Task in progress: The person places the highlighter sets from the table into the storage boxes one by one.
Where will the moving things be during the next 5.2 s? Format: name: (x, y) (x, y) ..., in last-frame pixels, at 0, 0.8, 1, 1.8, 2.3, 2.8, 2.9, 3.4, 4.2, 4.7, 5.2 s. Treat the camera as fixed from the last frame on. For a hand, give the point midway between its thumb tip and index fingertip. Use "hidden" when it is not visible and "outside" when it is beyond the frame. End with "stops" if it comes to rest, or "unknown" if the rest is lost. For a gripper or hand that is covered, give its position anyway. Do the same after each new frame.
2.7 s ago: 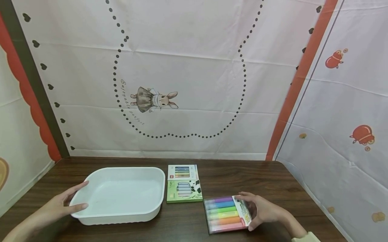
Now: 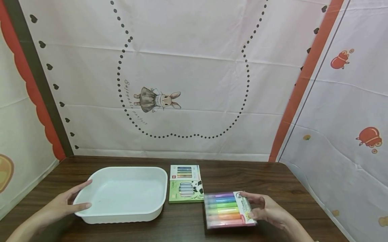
clear pack of rainbow highlighters: (229, 210) (220, 204) (218, 203) (210, 199) (206, 196) (201, 194) (198, 193) (194, 192) (189, 192) (185, 190) (179, 188)
right hand: (242, 204) (232, 198) (230, 197) (222, 192) (218, 190) (214, 188) (212, 187) (208, 187) (203, 187) (198, 185) (192, 183)

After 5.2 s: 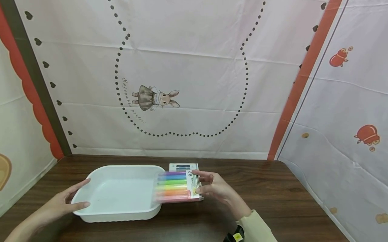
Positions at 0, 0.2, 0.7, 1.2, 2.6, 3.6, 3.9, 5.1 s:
clear pack of rainbow highlighters: (178, 186) (175, 186) (168, 185) (161, 184) (144, 184) (139, 188) (137, 188) (132, 196)
right hand: (191, 182) (189, 182) (182, 181) (176, 181) (159, 179) (149, 181) (147, 181) (144, 183)

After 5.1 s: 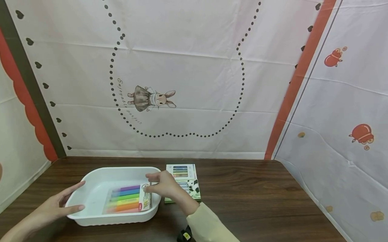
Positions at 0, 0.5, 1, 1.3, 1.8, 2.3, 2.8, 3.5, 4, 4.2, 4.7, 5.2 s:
right hand: (141, 184) (142, 184) (147, 183) (150, 183) (161, 180) (169, 177) (179, 176) (188, 177) (192, 180) (192, 181) (192, 183) (191, 186)

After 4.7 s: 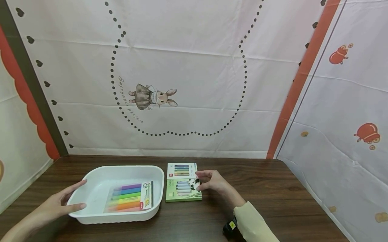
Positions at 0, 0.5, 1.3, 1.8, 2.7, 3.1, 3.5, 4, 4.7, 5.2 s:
right hand: (193, 182) (193, 185) (192, 190) (192, 191) (190, 195) (190, 195) (191, 193) (191, 191) (193, 185) (194, 185)

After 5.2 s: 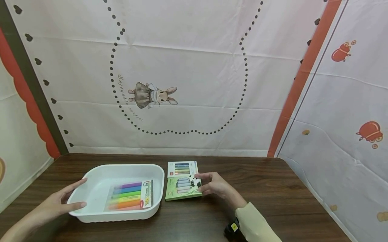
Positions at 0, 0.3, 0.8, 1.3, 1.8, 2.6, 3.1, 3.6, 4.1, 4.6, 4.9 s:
green cow-print highlighter box: (184, 188) (184, 187) (186, 185) (186, 183) (186, 181) (183, 179) (181, 176) (174, 175) (163, 178) (157, 181) (155, 181)
right hand: (194, 184) (195, 184) (196, 183) (197, 182) (197, 180) (194, 177) (193, 175) (186, 174) (177, 176) (171, 178) (169, 178)

